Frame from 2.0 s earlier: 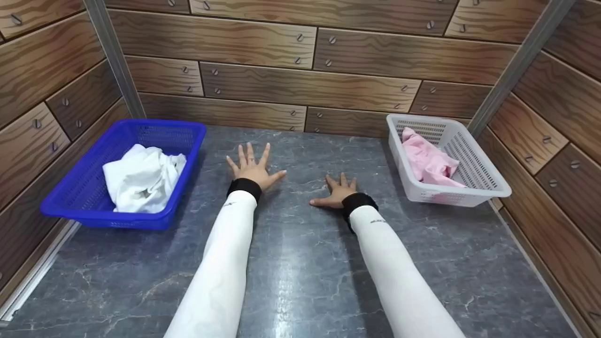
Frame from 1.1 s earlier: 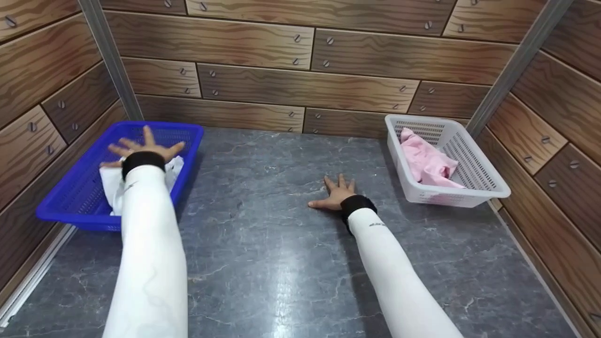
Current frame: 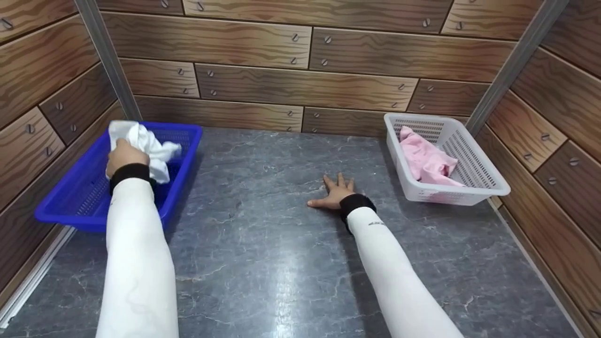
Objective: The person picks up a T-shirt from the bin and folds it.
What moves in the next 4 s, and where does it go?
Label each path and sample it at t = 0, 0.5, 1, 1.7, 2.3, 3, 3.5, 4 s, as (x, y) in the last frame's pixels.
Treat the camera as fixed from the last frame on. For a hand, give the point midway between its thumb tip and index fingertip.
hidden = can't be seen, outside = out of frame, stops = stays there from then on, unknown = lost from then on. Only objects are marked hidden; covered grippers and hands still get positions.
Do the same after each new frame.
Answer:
white T-shirt: (147, 146) (175, 102) (262, 126) (299, 172) (298, 185) (301, 187) (286, 194) (302, 184)
left hand: (147, 155) (179, 118) (261, 135) (299, 173) (267, 185) (275, 179) (265, 177) (234, 172)
right hand: (326, 193) (326, 193) (326, 193) (318, 185) (356, 184) (327, 187) (317, 192) (382, 180)

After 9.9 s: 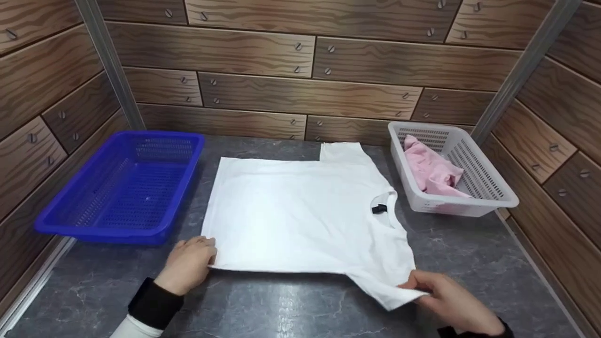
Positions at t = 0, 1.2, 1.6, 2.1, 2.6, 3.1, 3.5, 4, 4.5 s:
left hand: (219, 266) (226, 206) (225, 208) (219, 219) (217, 223) (213, 229) (211, 227) (227, 216) (250, 215)
right hand: (411, 296) (395, 195) (377, 186) (372, 200) (394, 198) (414, 247) (424, 241) (414, 223) (374, 221)

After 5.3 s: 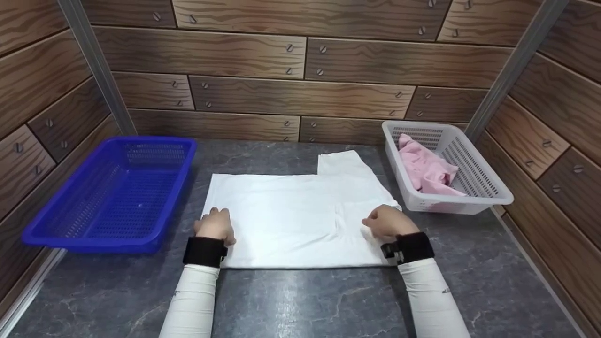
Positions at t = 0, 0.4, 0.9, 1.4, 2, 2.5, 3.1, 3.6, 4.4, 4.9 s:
white T-shirt: (302, 219) (303, 218) (303, 218) (304, 218) (304, 225) (304, 232) (303, 233) (303, 233) (302, 233) (304, 226)
left hand: (240, 234) (233, 191) (227, 190) (234, 178) (218, 192) (221, 215) (221, 227) (221, 228) (221, 228) (218, 195)
right hand: (374, 226) (374, 186) (381, 183) (379, 178) (397, 201) (389, 219) (387, 210) (382, 231) (377, 241) (382, 170)

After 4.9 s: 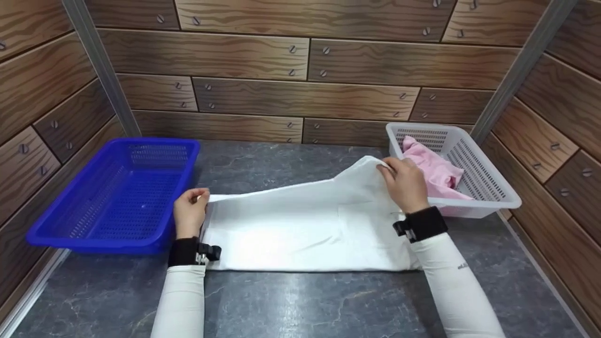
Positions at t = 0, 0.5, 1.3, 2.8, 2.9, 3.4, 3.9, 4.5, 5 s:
white T-shirt: (306, 228) (304, 236) (306, 236) (313, 215) (315, 215) (316, 215) (320, 214) (320, 210) (320, 207)
left hand: (220, 196) (223, 220) (249, 224) unknown
right hand: (385, 173) (382, 235) (363, 241) (332, 190) (333, 190) (338, 228) (343, 294) (340, 284) (348, 269)

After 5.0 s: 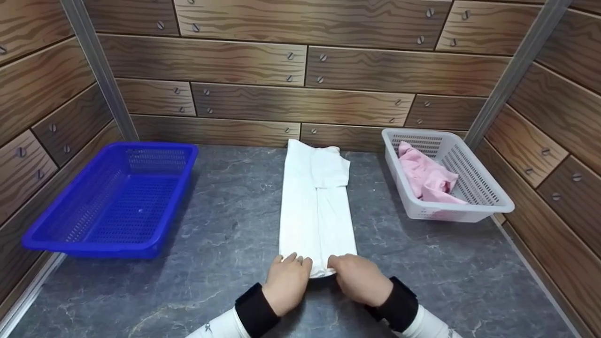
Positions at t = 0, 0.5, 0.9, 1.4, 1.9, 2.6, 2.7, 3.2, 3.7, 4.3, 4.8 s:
white T-shirt: (317, 211) (316, 221) (316, 231) (318, 225) (317, 221) (316, 217) stops
left hand: (314, 273) (309, 294) (310, 278) (314, 220) unknown
right hand: (345, 273) (353, 292) (360, 282) (353, 227) unknown

